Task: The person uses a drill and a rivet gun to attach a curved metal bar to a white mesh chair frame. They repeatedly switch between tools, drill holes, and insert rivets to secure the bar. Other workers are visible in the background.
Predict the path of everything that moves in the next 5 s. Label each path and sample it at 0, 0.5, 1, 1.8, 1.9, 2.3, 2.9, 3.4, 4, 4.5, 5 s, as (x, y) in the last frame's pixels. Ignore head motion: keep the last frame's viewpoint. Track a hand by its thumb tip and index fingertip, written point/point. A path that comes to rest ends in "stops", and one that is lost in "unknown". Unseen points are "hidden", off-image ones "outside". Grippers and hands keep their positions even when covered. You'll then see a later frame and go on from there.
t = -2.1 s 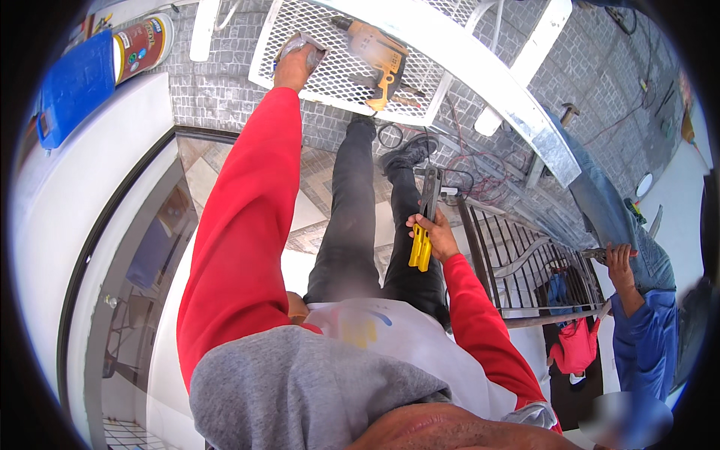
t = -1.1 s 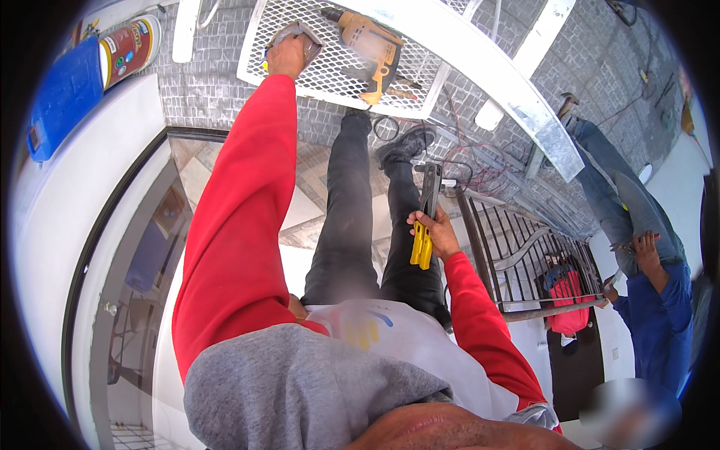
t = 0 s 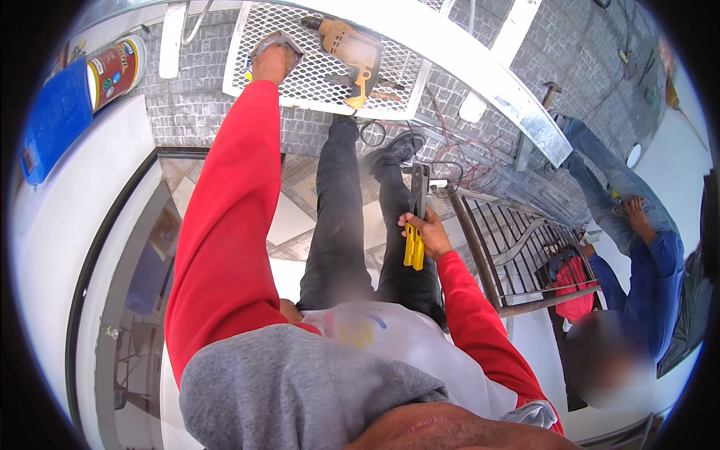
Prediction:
yellow-handled rivet gun: (417, 217) (419, 213) (459, 239) (506, 279) (524, 283) (571, 289) (562, 312) (506, 203) (497, 170) (500, 175) (499, 165)
small silver rivet: hidden hidden (446, 175) (569, 272) (595, 263) (671, 227) hidden hidden hidden hidden hidden
left hand: (285, 54)/(285, 52) (271, 53)/(266, 49) (428, 181)/(440, 172) (561, 276)/(567, 267) (600, 301)/(623, 286) (515, 330)/(513, 307) (516, 321)/(513, 302) (437, 147)/(442, 105) (417, 92)/(437, 51) (419, 96)/(438, 54) (420, 97)/(439, 55)
right hand: (407, 216)/(408, 204) (411, 214)/(414, 204) (476, 229)/(447, 214) (515, 287)/(502, 259) (532, 291)/(527, 260) (566, 300)/(565, 262) (582, 343)/(589, 282) (529, 185)/(515, 169) (506, 148)/(504, 135) (500, 152)/(507, 138) (492, 146)/(510, 141)

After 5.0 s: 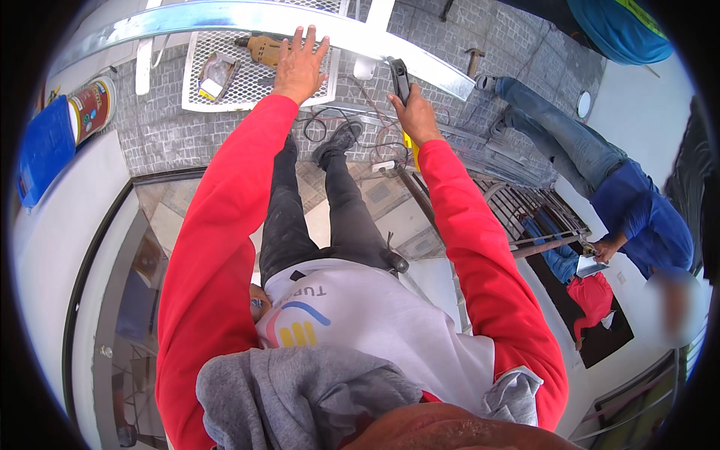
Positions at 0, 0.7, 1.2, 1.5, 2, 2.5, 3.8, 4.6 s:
yellow-handled rivet gun: (405, 108) (396, 109) (395, 109) (392, 101) (391, 102) (391, 107) (391, 99) (391, 106)
left hand: (323, 72)/(328, 36) (327, 73)/(329, 36) (408, 150)/(389, 131) (398, 141)/(382, 132) (381, 121)/(381, 128) (387, 140)/(376, 131) (377, 129)/(374, 128) (403, 151)/(387, 128)
right hand: (391, 92)/(411, 88) (382, 87)/(399, 93) (372, 86)/(397, 89) (369, 84)/(395, 87) (378, 134)/(395, 124) (372, 118)/(387, 114) (377, 142)/(389, 136) (373, 92)/(382, 106)

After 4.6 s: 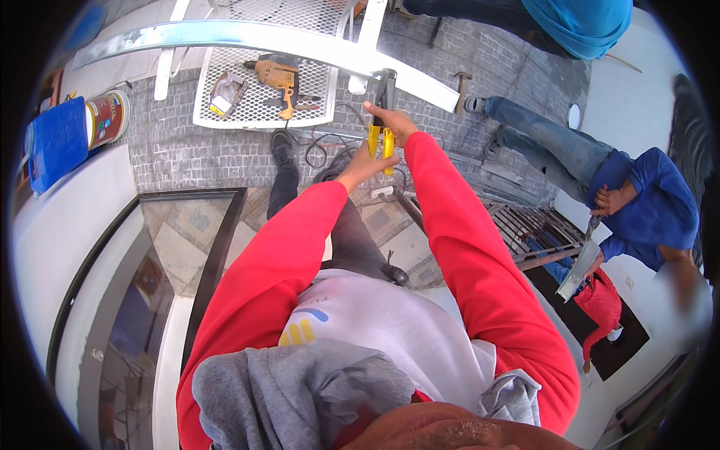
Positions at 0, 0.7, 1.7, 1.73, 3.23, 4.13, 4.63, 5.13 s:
yellow-handled rivet gun: (382, 119) (380, 113) (353, 182) (353, 183) (341, 223) (340, 222) (342, 225) (338, 215)
left hand: (395, 157)/(381, 141) (387, 155)/(369, 145) (322, 200)/(311, 186) (302, 181)/(293, 169) (236, 89)/(236, 91) (240, 94)/(241, 95) stops
right hand: (365, 105)/(375, 122) (362, 105)/(371, 118) (335, 173)/(340, 171) (336, 176)/(340, 172) (324, 217)/(329, 217) (324, 215)/(331, 218) (325, 217)/(331, 215) (323, 208)/(330, 212)

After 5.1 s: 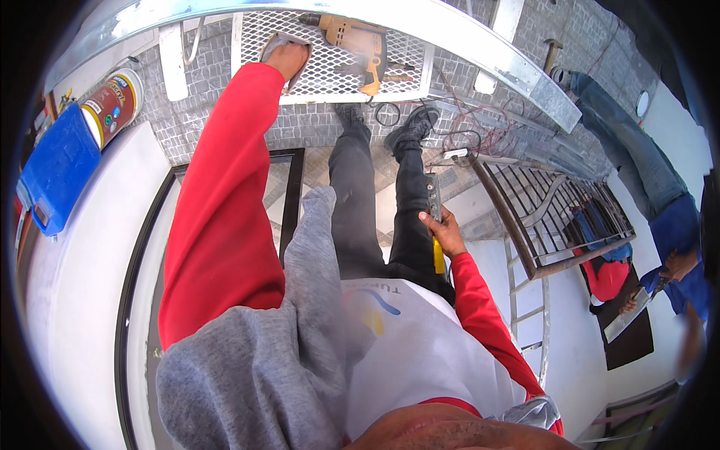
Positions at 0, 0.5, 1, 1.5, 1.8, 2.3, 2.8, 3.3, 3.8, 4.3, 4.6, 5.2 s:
yellow-handled rivet gun: (435, 223) (438, 220) (447, 222) (443, 222) (444, 220) (443, 219) (446, 220) (456, 232) (552, 324) (573, 335) (570, 290) (573, 277)
small cardboard rivet box: (285, 56) (283, 54) (264, 50) (265, 46) stops
left hand: (295, 55)/(295, 56) (295, 55)/(294, 55) (270, 47)/(269, 35) (266, 35)/(268, 26) (270, 36)/(273, 29) (278, 34)/(271, 30) (276, 34)/(274, 32) (300, 51)/(304, 50) (532, 320)/(512, 306) outside outside outside
right hand: (420, 214)/(425, 215) (422, 213)/(424, 205) (431, 213)/(433, 211) (428, 215)/(431, 214) (430, 212)/(433, 213) (428, 210)/(432, 212) (430, 212)/(434, 213) (441, 225)/(443, 214) (543, 338)/(549, 318) (565, 351)/(569, 337) (565, 295)/(569, 286) (575, 277)/(578, 271)

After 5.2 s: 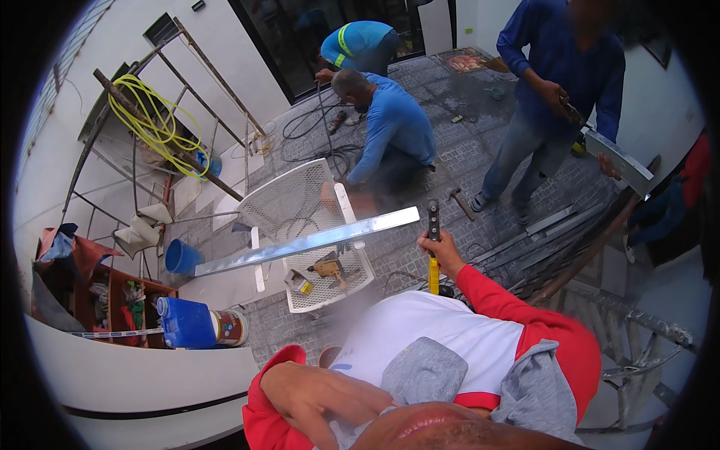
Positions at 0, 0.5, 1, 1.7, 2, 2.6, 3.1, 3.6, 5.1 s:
yellow-handled rivet gun: (434, 245) (438, 250) (431, 246) (430, 248) (424, 245) (430, 237) (393, 222) (364, 245) (337, 231)
small silver rivet: hidden hidden hidden hidden hidden hidden (373, 220) (322, 212) hidden
left hand: (312, 449)/(350, 446) (329, 444)/(401, 413) (347, 425)/(376, 415) outside/(314, 428) (273, 443)/(285, 427) outside (375, 232)/(371, 223) (307, 217)/(309, 210) (343, 224)/(319, 185)
right hand: (419, 242)/(422, 239) (424, 248)/(427, 246) (419, 247)/(421, 244) (416, 247)/(419, 244) (410, 248)/(412, 245) (415, 236)/(417, 234) (375, 225)/(379, 220) (345, 245)/(355, 241) (329, 216)/(330, 220)

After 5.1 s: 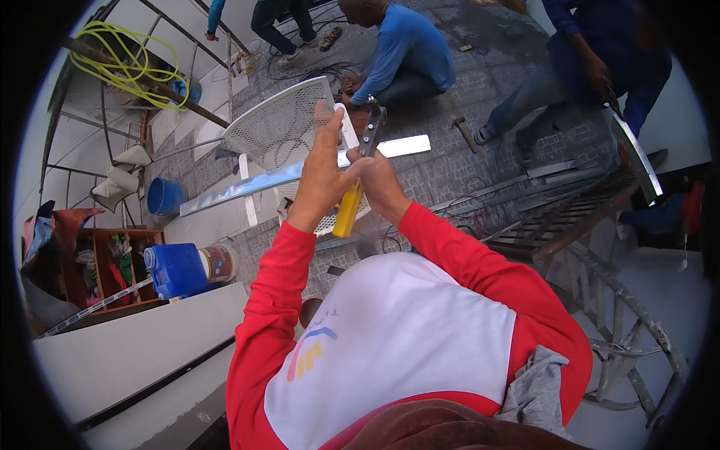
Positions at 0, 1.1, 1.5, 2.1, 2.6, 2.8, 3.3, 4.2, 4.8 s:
yellow-handled rivet gun: (360, 169) (402, 198) (393, 183) (387, 172) stops
left hand: (372, 163)/(342, 113) (380, 220)/(393, 224) (405, 197)/(396, 191) (394, 178)/(394, 181) (395, 174)/(395, 177) (395, 173)/(397, 177) (399, 179)/(401, 180) (389, 186)/(402, 191) (388, 185)/(397, 191)
right hand: (353, 151)/(350, 153) (400, 196)/(393, 189) (388, 178)/(391, 177) (374, 164)/(380, 164) (377, 163)/(382, 164) (378, 163)/(383, 165) (378, 165)/(387, 165) (370, 168)/(384, 169) (386, 176)/(391, 171)

